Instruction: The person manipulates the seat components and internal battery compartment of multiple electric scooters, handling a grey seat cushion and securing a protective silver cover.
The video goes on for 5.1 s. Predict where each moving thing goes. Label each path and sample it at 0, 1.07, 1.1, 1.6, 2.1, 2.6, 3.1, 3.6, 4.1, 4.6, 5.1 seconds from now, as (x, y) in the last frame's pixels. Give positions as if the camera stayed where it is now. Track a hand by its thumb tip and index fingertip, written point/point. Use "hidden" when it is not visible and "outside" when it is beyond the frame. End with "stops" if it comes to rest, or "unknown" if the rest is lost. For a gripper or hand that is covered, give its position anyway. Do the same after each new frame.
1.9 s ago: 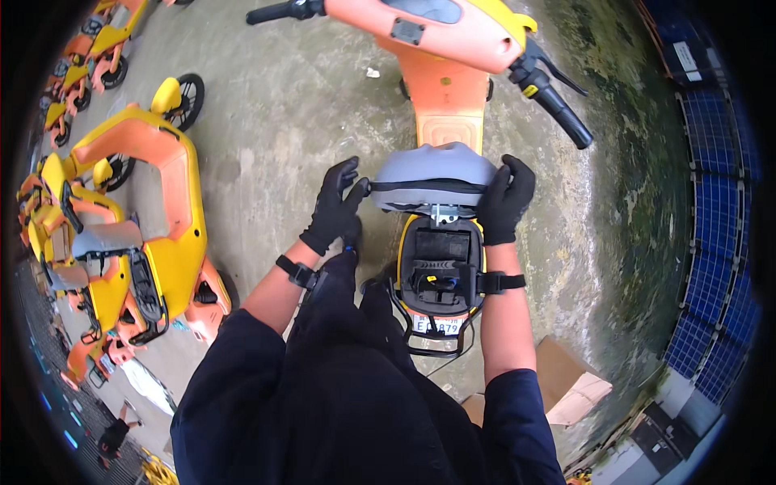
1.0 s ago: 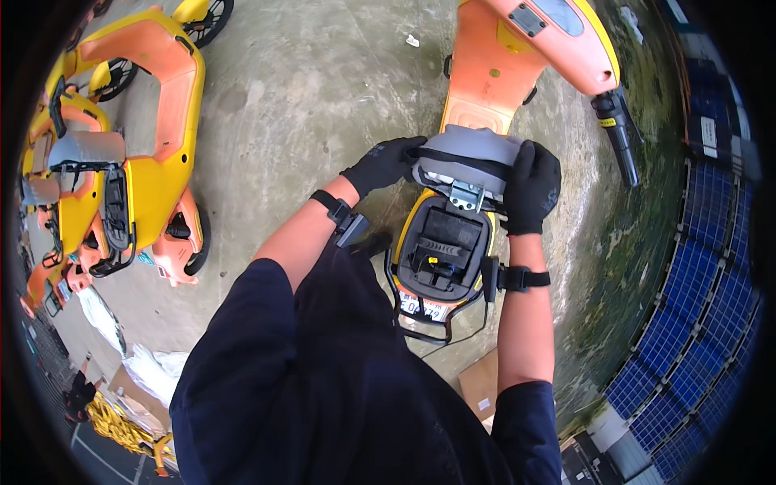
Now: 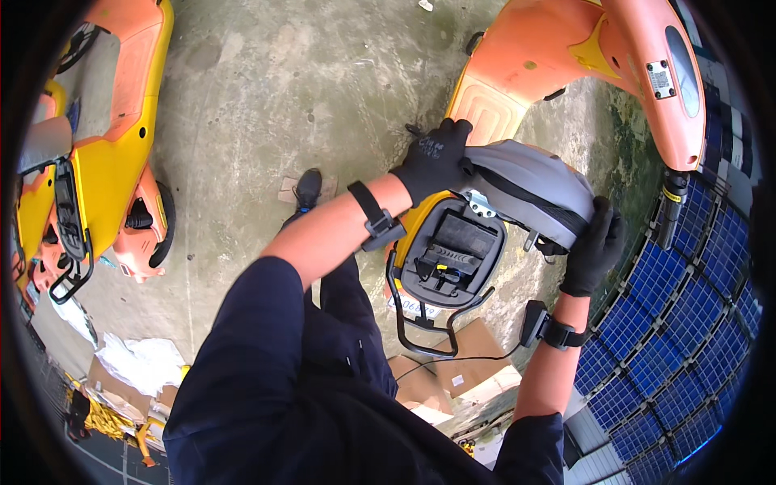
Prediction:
scooter seat with grey and silver cover: (529, 190) (528, 185) (529, 183) (540, 185) (557, 213) (524, 188) (534, 202) (547, 210) (532, 197) (537, 206) (528, 189)
left hand: (464, 163)/(459, 149) (468, 190)/(467, 168) (479, 189)/(481, 167) (501, 198)/(503, 164) (554, 222)/(576, 204) (558, 226)/(580, 208) (559, 220)/(581, 206) (512, 211)/(548, 195) (544, 227)/(564, 209) (547, 191)/(545, 184) (562, 210)/(538, 172)
right hand: (606, 206)/(595, 199) (594, 192)/(587, 190) (592, 191)/(585, 189) (543, 214)/(560, 213) (569, 244)/(588, 232) (507, 216)/(507, 211) (512, 232)/(530, 213) (546, 251)/(566, 243) (527, 229)/(507, 212) (526, 208)/(506, 187) (486, 148)/(494, 165)

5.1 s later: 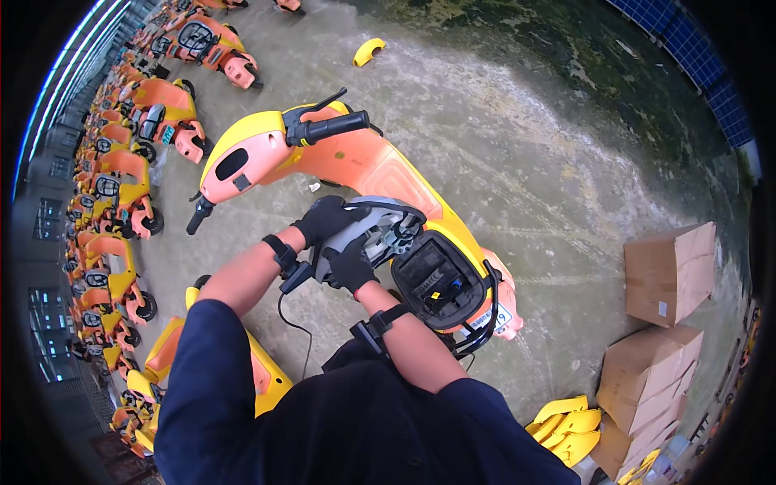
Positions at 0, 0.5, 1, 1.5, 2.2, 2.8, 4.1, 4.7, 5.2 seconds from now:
scooter seat with grey and silver cover: (367, 222) (367, 222) (348, 236) (347, 236) (356, 231) (351, 228) (348, 230) (342, 239) (348, 239)
left hand: (366, 210)/(345, 220) (365, 234)/(363, 219) (333, 275)/(315, 254) (342, 275)/(332, 257) (339, 268)/(334, 260) (324, 258)/(335, 255) (340, 236)/(335, 232) (340, 266)/(323, 251) (322, 243)/(331, 249)
right hand: (323, 251)/(360, 233) (322, 255)/(321, 229) (369, 248)/(368, 236) (345, 256)/(330, 245) (338, 253)/(338, 245) (323, 259)/(332, 250) (354, 211)/(358, 205) (360, 221)/(357, 207) (361, 200)/(359, 196)

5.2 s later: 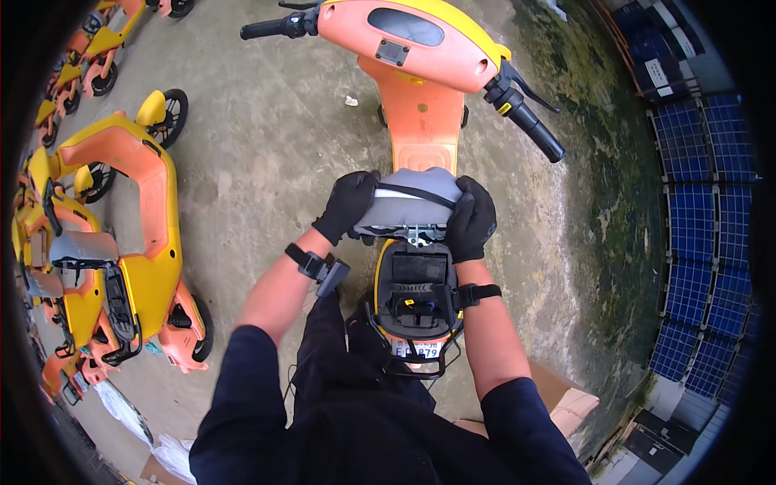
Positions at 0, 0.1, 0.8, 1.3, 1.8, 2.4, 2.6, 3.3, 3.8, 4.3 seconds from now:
scooter seat with grey and silver cover: (410, 202) (412, 203) (419, 225) (416, 282) (420, 288) (421, 293) (422, 288) (415, 238) (419, 221) (419, 208)
left hand: (372, 178)/(372, 190) (378, 185)/(374, 203) (347, 224)/(363, 228) (351, 291)/(370, 292) (361, 308)/(380, 315) (363, 308)/(378, 310) (368, 299)/(377, 294) (347, 246)/(358, 272) (440, 243)/(448, 203) (449, 212)/(456, 200)
right hand: (470, 192)/(464, 183) (471, 191)/(465, 184) (472, 251)/(482, 233) (475, 306)/(458, 322) (469, 325)/(457, 326) (478, 314)/(468, 321) (482, 304)/(465, 328) (477, 235)/(466, 257) (475, 219)/(469, 234) (482, 202)/(470, 207)

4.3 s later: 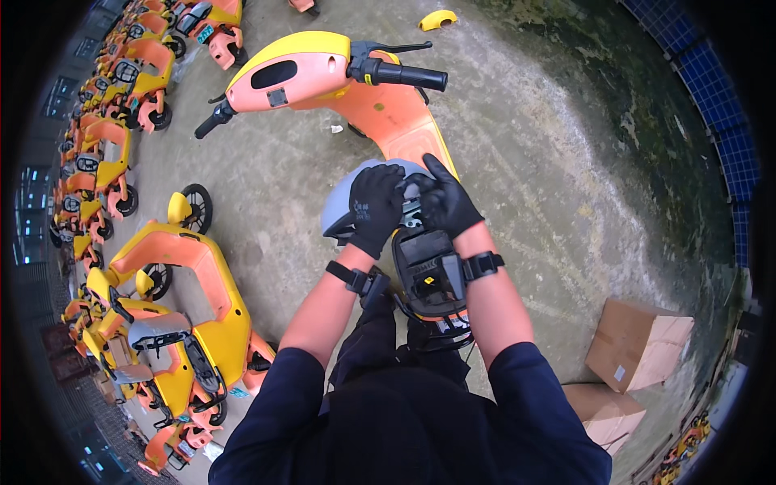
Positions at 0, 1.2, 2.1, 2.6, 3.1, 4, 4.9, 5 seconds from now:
left hand: (401, 187)/(402, 174) (390, 189)/(383, 162) (387, 184)/(392, 175) (389, 196)/(397, 175) (351, 217)/(343, 188) (352, 229)/(352, 226) (362, 221)/(341, 197) (368, 221)/(348, 194)
right hand: (433, 163)/(421, 173) (416, 171)/(412, 165) (432, 205)/(443, 206) (425, 197)/(440, 188) (373, 196)/(381, 162) (388, 156)/(394, 154) (384, 214)/(360, 189) (390, 212)/(363, 189)

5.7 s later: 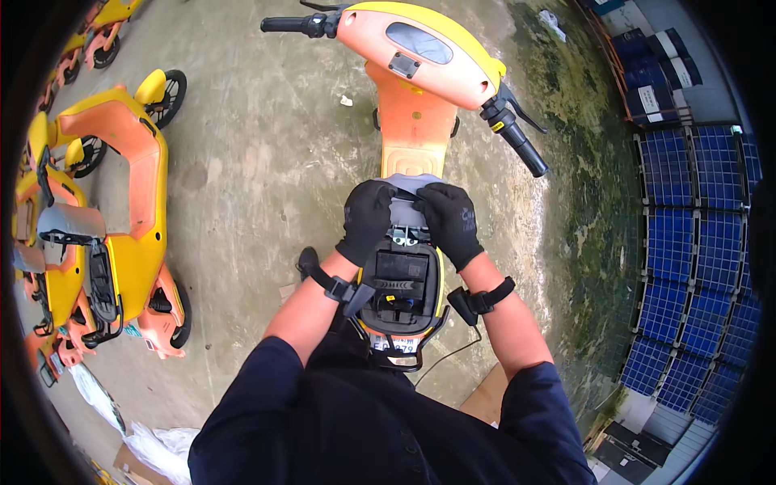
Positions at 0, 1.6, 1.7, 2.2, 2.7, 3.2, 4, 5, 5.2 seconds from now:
scooter seat with grey and silver cover: (409, 200) (400, 216) (406, 219) (411, 206) (413, 207) (412, 198) stops
left hand: (390, 196)/(393, 191) (413, 230)/(410, 190) (410, 236)/(416, 205) (407, 213)/(415, 193) (401, 205)/(417, 186) (367, 204)/(372, 183) (370, 199)/(372, 190) (362, 225)/(349, 220) (399, 272)/(388, 262)
right hand: (419, 211)/(423, 189) (439, 242)/(445, 242) (440, 241)/(443, 241) (461, 213)/(468, 214) (455, 240)/(466, 243) (448, 229)/(457, 225) (432, 189)/(436, 183) (420, 175)/(427, 176) (427, 184)/(436, 177)

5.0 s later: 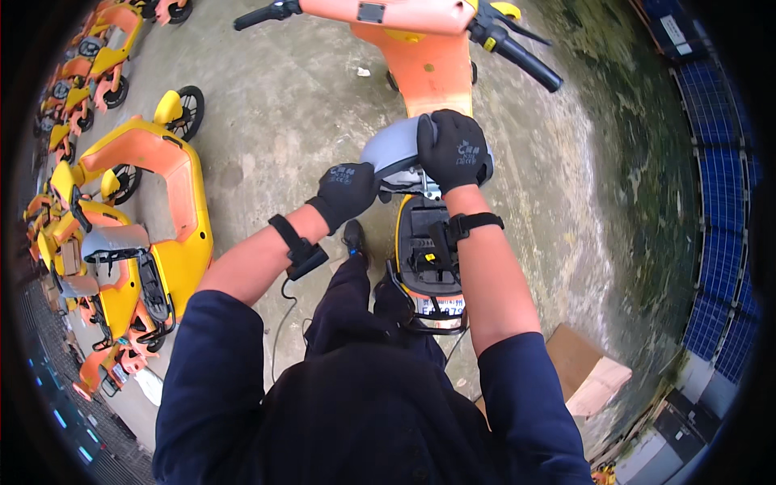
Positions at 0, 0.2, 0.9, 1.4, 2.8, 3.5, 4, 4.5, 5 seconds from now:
left hand: (382, 185)/(369, 181) (422, 226)/(411, 218) (430, 170)/(439, 155) (432, 147)/(434, 143) (391, 178)/(399, 155) (401, 145)/(388, 154) (390, 161)/(380, 151) (372, 176)/(362, 177) (382, 190)/(371, 188)
right hand: (428, 122)/(438, 122) (437, 130)/(447, 122) (443, 176)/(476, 135) (448, 159)/(472, 141) (442, 196)/(463, 150) (438, 175)/(448, 133) (436, 167)/(446, 126) (442, 159)/(443, 124) (448, 165)/(444, 131)

